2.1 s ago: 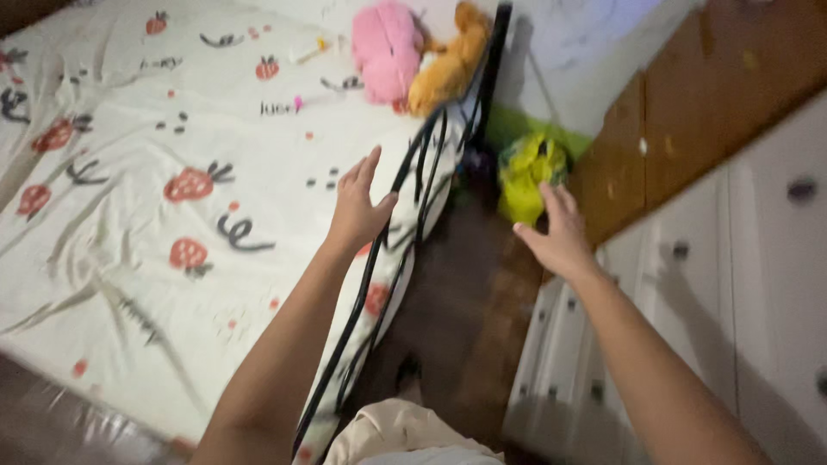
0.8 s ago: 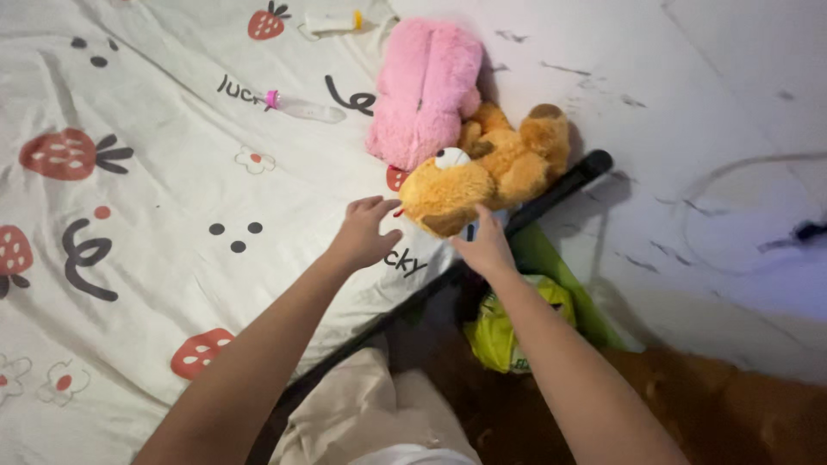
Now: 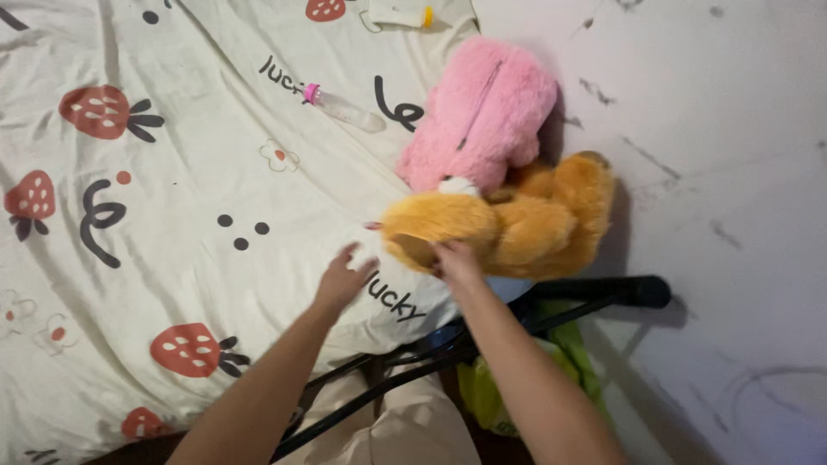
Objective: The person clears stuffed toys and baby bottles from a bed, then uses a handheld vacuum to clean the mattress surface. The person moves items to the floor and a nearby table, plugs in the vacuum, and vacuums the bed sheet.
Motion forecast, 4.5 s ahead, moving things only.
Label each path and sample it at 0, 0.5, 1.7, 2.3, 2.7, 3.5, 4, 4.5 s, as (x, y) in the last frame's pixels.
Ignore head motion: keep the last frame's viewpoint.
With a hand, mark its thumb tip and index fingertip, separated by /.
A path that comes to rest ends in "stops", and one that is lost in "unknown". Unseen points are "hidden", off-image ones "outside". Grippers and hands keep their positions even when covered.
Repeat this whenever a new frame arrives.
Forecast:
orange teddy bear: (498, 226) (374, 245) (119, 285) outside hidden hidden hidden hidden
pink plush toy: (481, 116) (481, 116) (449, 142) (170, 143) outside outside outside outside
left hand: (378, 261)/(356, 244) (329, 201)/(297, 187) (43, 316)/outside outside unknown
right hand: (431, 241)/(430, 243) (363, 275)/(367, 283) (460, 139)/(475, 135) (136, 82)/(139, 57) outside outside outside outside

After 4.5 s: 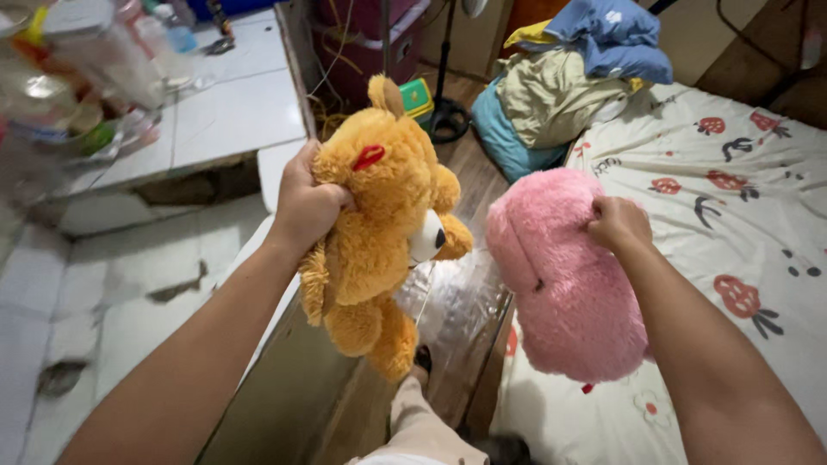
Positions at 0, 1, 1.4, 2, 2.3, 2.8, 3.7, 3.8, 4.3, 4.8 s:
orange teddy bear: (381, 226) (485, 58) (485, 28) (503, 45) (507, 79) (507, 79) (507, 79) (507, 79) hidden hidden
pink plush toy: (569, 274) (585, 159) (581, 99) (591, 47) (584, 20) (565, 21) (529, 214) stops
left hand: (351, 194)/(348, 164) (472, 38)/(484, 17) (483, 17)/(495, 8) (503, 23)/(503, 23) (513, 68)/(503, 78) (537, 5)/(525, 8) (594, 64)/(605, 59) (615, 79)/(635, 75) (655, 179)/(714, 168) (698, 332)/(824, 326)
right hand: (592, 227)/(595, 218) (608, 149)/(611, 146) (607, 113)/(608, 110) (603, 69)/(606, 68) (603, 42)/(606, 44) (603, 76)/(595, 86) (599, 108)/(620, 111) (617, 119)/(645, 122) (647, 218)/(699, 238) (670, 328)/(781, 377)

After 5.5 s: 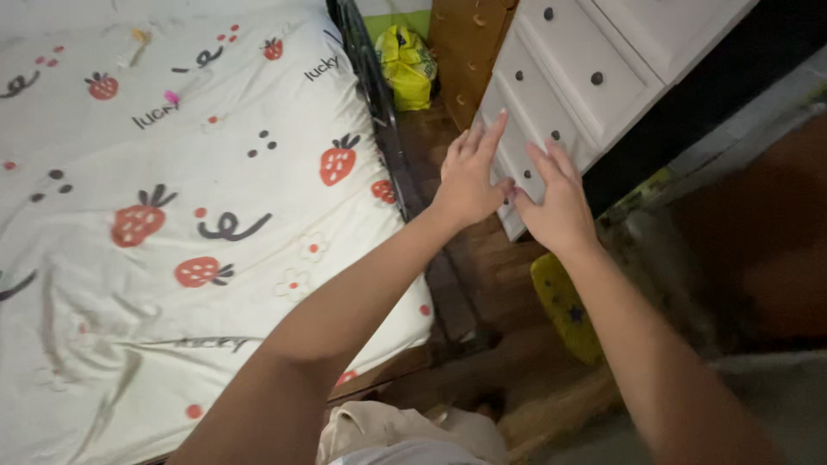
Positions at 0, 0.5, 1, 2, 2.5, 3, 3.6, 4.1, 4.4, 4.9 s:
baby bottle with pink cap: (190, 106) (190, 106) (190, 106) (190, 106) (190, 106) (190, 106) (190, 106) (157, 123) (167, 134) (151, 141)
baby bottle with yellow cap: (134, 45) (134, 45) (134, 45) (134, 45) (134, 45) (134, 45) (134, 45) (134, 45) (134, 45) (117, 67)
left hand: (511, 190)/(502, 114) (475, 103)/(463, 45) (385, 54)/(349, 3) outside outside (174, 7)/(137, 5) (169, 66)/(143, 71) (127, 78)/(123, 97) (139, 94)/(130, 111) (129, 100)/(120, 121)
right hand: (514, 190)/(530, 141) (529, 109)/(522, 93) (459, 34)/outside outside outside outside (164, 87)/(137, 82) (173, 100)/(146, 100) (104, 73)/(77, 48) (124, 66)/(101, 63)

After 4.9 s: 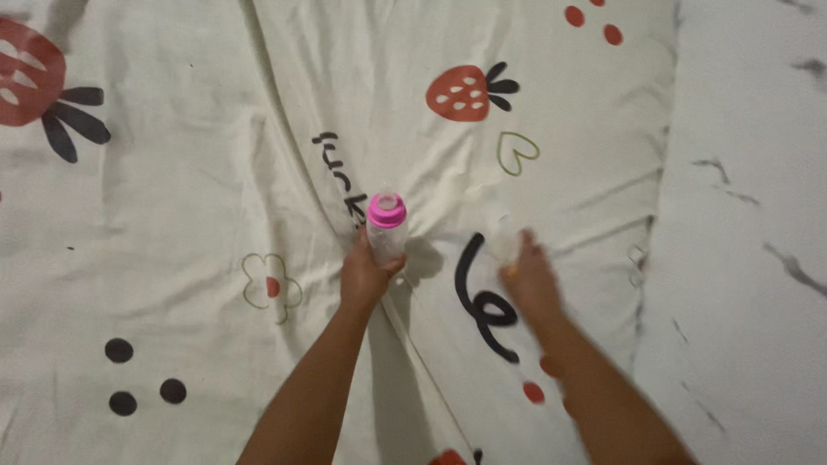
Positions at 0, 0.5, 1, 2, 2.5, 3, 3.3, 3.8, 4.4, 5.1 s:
baby bottle with pink cap: (386, 227) (343, 358) outside hidden hidden hidden hidden hidden hidden hidden
baby bottle with yellow cap: (512, 252) (439, 382) outside hidden hidden hidden hidden hidden hidden hidden
left hand: (404, 258)/(371, 223) (349, 428)/(311, 373) unknown
right hand: (503, 269)/(528, 229) (470, 464)/(476, 392) unknown

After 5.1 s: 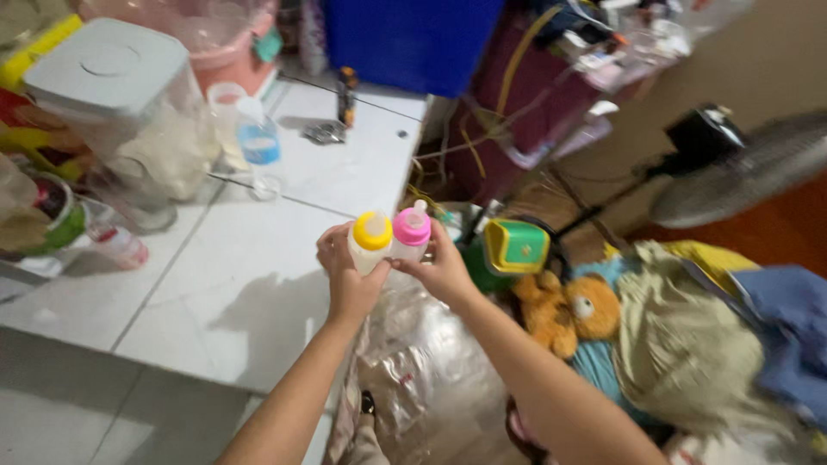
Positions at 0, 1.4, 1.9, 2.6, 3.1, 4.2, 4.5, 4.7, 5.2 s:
pink plush toy: outside outside outside outside outside (536, 439) (530, 366) (538, 335) (575, 290)
baby bottle with pink cap: (411, 236) (200, 140) hidden hidden hidden hidden hidden hidden hidden
baby bottle with yellow cap: (370, 243) (156, 118) hidden hidden hidden hidden hidden hidden hidden
left hand: (385, 261)/(354, 225) (318, 209)/(300, 181) (566, 331)/(593, 306) outside outside (537, 437)/(540, 434) (554, 375)/(551, 370) (582, 364)/(583, 362) (540, 315)/(556, 287)
right hand: (392, 264)/(407, 223) (313, 199)/(328, 173) (560, 321)/(583, 314) outside outside outside (547, 424)/(552, 425) (566, 415)/(572, 416) (560, 384)/(577, 392)

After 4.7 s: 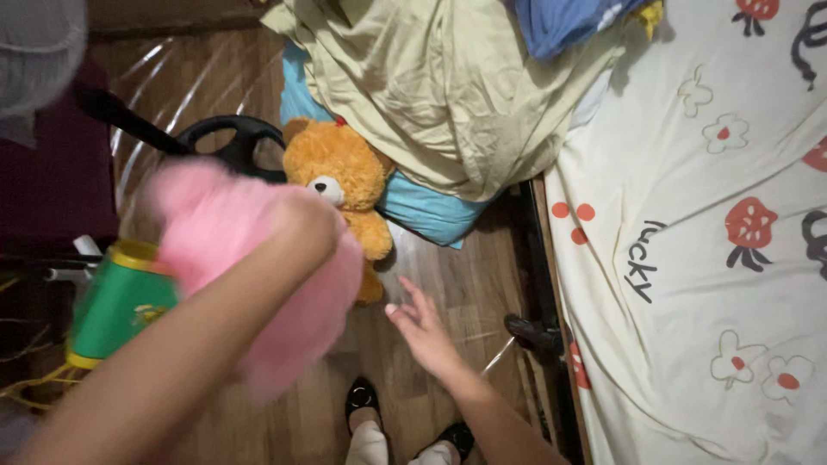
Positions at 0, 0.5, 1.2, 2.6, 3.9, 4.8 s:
pink plush toy: (265, 265) (225, 120) (200, 130) (200, 130) (200, 130) hidden
small green bin with yellow-rimmed lid: (123, 307) (123, 307) (137, 262) outside hidden hidden
left hand: (334, 236)/(334, 224) (232, 242)/(176, 192) (187, 313)/(171, 319) (56, 360)/(15, 341) outside unknown
right hand: (392, 311)/(402, 281) (348, 291)/(374, 256) (217, 243)/(235, 225) (235, 293)/(262, 250) outside outside

